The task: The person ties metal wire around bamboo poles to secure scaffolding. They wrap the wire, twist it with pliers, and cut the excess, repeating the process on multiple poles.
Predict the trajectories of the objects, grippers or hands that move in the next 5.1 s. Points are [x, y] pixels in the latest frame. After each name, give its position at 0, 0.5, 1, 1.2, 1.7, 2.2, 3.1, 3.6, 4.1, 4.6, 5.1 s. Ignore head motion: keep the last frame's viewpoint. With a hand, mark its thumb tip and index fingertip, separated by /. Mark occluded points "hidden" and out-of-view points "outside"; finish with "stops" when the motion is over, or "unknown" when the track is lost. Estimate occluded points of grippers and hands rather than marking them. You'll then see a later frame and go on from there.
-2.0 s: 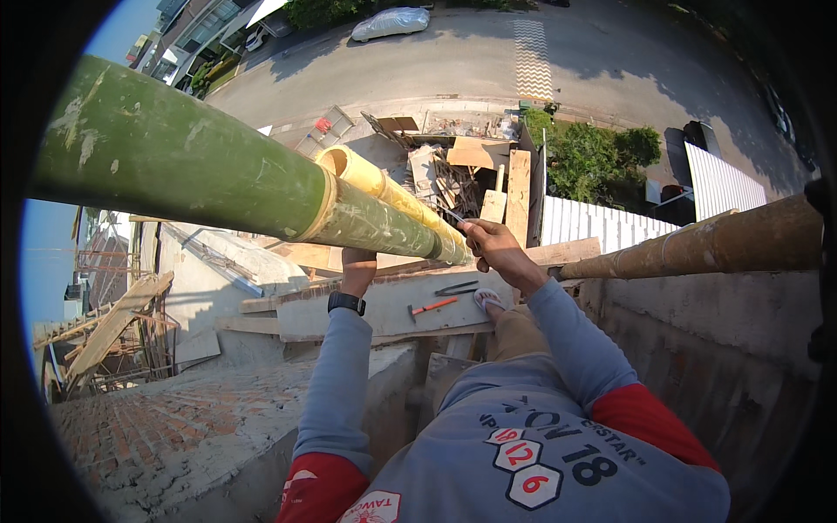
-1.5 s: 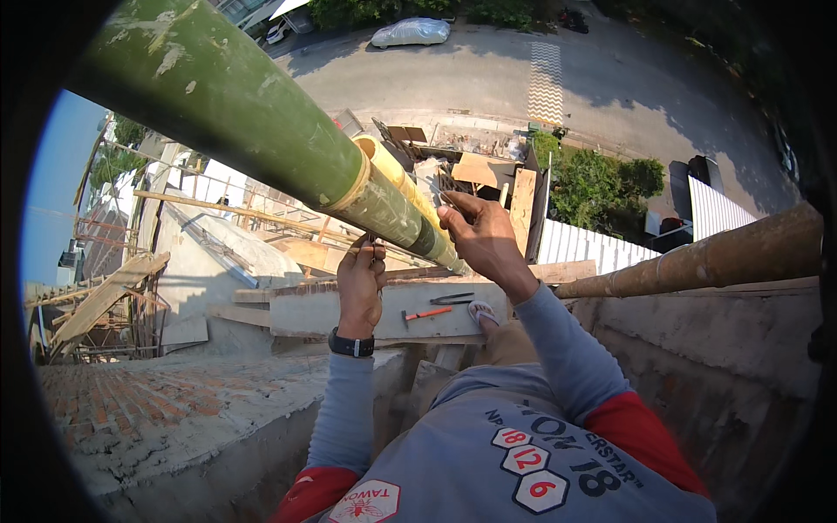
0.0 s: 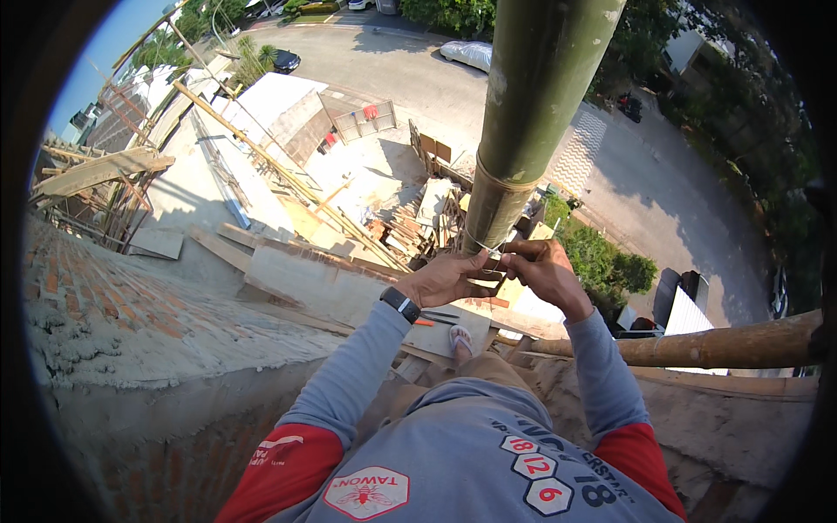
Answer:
dark metal pincer pliers: [439, 316] [439, 316] [439, 316] [439, 316] [439, 316] [439, 316] [439, 316] [434, 312] [474, 347] [483, 305] [481, 301]
length of metal tie wire: [489, 250] [484, 256] [478, 251] [485, 243] [507, 206] [484, 252] [484, 252] [484, 252] [484, 252] [484, 252] [468, 248]
left hand: [481, 246]/[498, 263] [484, 249]/[484, 270] [490, 264]/[484, 265] [428, 273]/[432, 276] [357, 388]/[365, 384] [323, 408]/[329, 403] [396, 432]/[399, 432] [388, 435]/[392, 434] [408, 273]/[416, 269] [455, 231]/[460, 223] [445, 234]/[458, 223]
right hand: [507, 256]/[502, 256] [506, 257]/[503, 253] [480, 263]/[487, 256] [480, 260]/[493, 255] [515, 245]/[481, 242] [500, 262]/[521, 240] [446, 330]/[444, 324] [446, 321]/[447, 320] [468, 379]/[462, 353] [481, 342]/[481, 325] [470, 329]/[486, 304]

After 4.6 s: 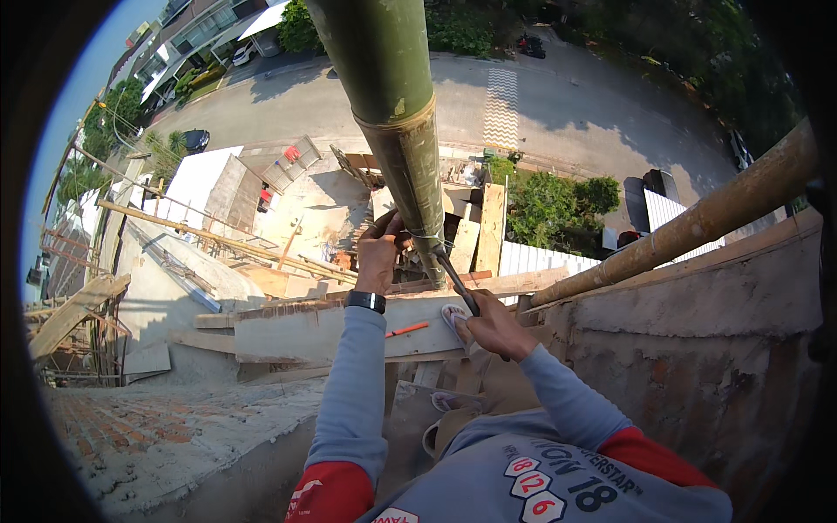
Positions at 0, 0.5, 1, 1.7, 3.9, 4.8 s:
dark metal pincer pliers: [458, 281] [454, 278] [455, 286] [466, 274] [465, 286] [474, 277]
length of metal tie wire: [426, 237] [422, 234] [427, 231] [441, 220] [442, 205] [457, 198]
left hand: [398, 221]/[400, 211] [390, 228]/[397, 212] [399, 245]/[413, 250] [480, 253]/[470, 270] [454, 258]/[469, 261] [463, 250]/[479, 258]
right hand: [473, 319]/[465, 303] [456, 311]/[460, 279] [444, 313]/[445, 312] [470, 339]/[476, 334] [484, 309]/[475, 327] [491, 295]/[489, 302]

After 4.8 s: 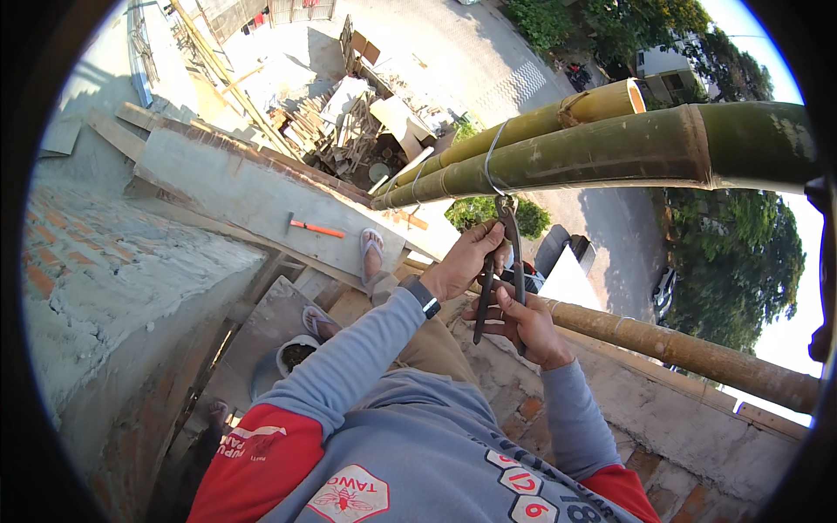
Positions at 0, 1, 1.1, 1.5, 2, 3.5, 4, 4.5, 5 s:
dark metal pincer pliers: [504, 261] [542, 248] [549, 253] [546, 250] [506, 263] [343, 289] [338, 229] [346, 231] [337, 237]
left hand: [500, 224]/[507, 243] [522, 230]/[542, 237] [525, 230]/[547, 236] [528, 218]/[558, 223] [523, 232]/[517, 253] [331, 293]/[350, 294] [265, 350]/[265, 350] [271, 350]/[270, 349] [306, 298]/[305, 294]
right hand: [502, 287]/[482, 285] [557, 293]/[547, 303] [571, 294]/[561, 305] [565, 312]/[558, 305] [482, 317]/[494, 305] [355, 301]/[361, 310] [341, 239]/[355, 229] [346, 242]/[363, 231] [343, 252]/[352, 235]

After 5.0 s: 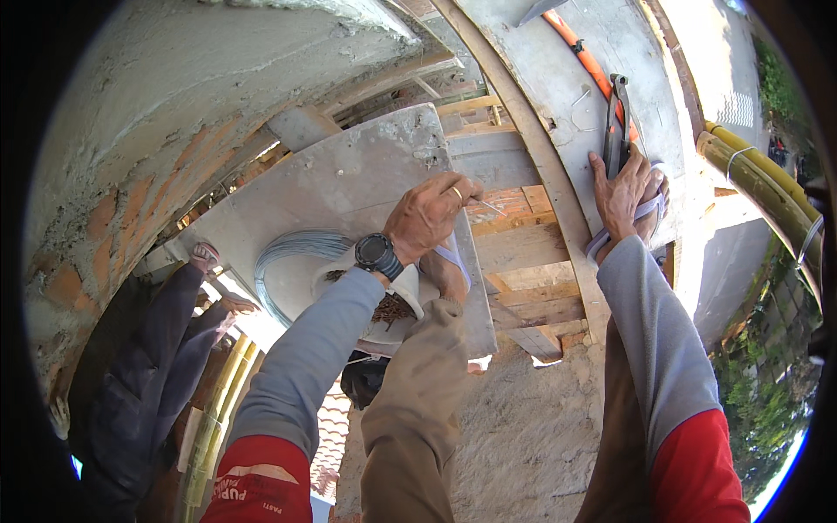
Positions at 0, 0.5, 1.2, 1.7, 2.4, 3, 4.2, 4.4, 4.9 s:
length of metal tie wire: [484, 205] [659, 340] hidden hidden hidden hidden hidden hidden hidden
left hand: [467, 204]/[474, 194] [715, 442]/[724, 431] unknown
right hand: [595, 157]/[633, 146] [641, 269]/[615, 262] unknown

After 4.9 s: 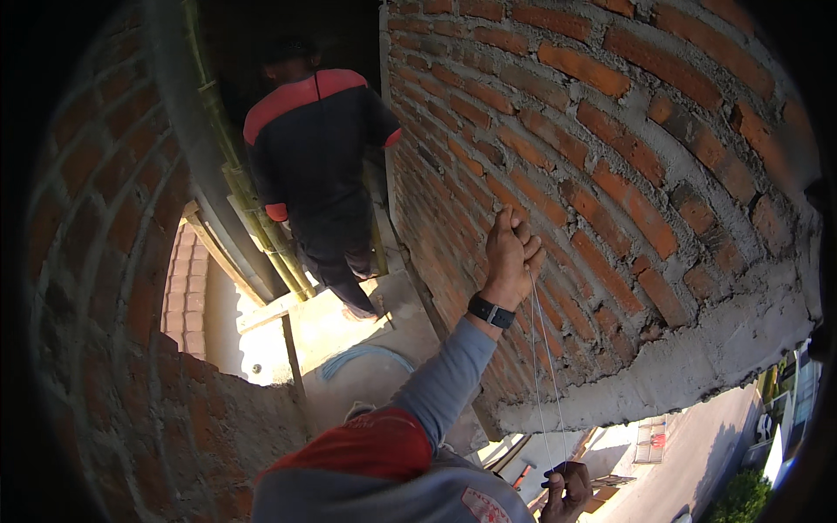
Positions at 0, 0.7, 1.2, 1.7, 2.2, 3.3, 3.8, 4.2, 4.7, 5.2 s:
length of metal tie wire: [547, 366] [550, 367] [572, 381] [590, 431] outside outside outside outside outside outside
left hand: [506, 205]/[517, 225] [486, 201]/[500, 224] [518, 230]/[537, 258] [606, 268]/[598, 295] outside outside outside outside outside unknown
right hand: [552, 475]/[553, 473] [541, 454]/[566, 470] [581, 445]/[572, 459] [604, 486]/[624, 480] unknown

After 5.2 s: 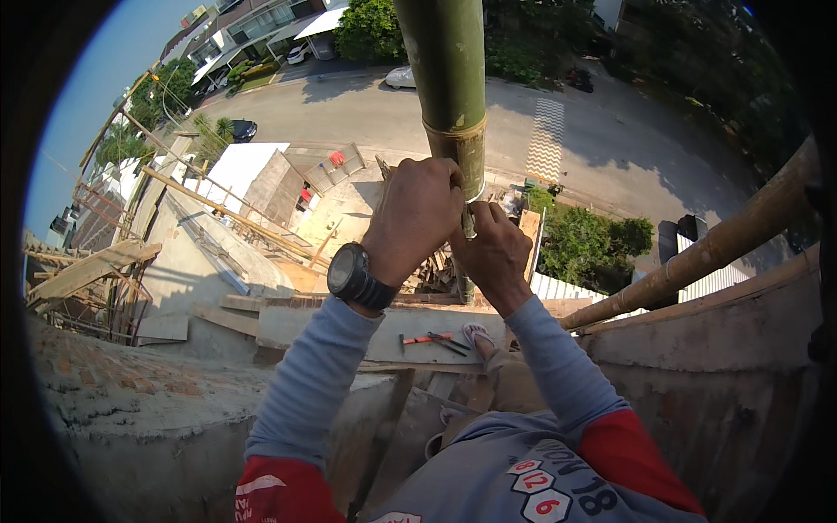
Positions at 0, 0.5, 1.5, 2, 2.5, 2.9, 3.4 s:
dark metal pincer pliers: [447, 343] [447, 343] [444, 341] [450, 350] [500, 298] [500, 270] [500, 263]
left hand: [458, 191]/[453, 180] [453, 226]/[445, 199] [457, 514]/[459, 514] [434, 455]/[435, 453] [450, 237]/[454, 229] [466, 219]/[455, 209] [458, 239]/[448, 232]
right hand: [463, 222]/[473, 217] [474, 194]/[458, 205] [457, 354]/[458, 344] [458, 364]/[456, 362] [517, 355]/[481, 306] [516, 313]/[486, 275] [499, 297]/[495, 287]

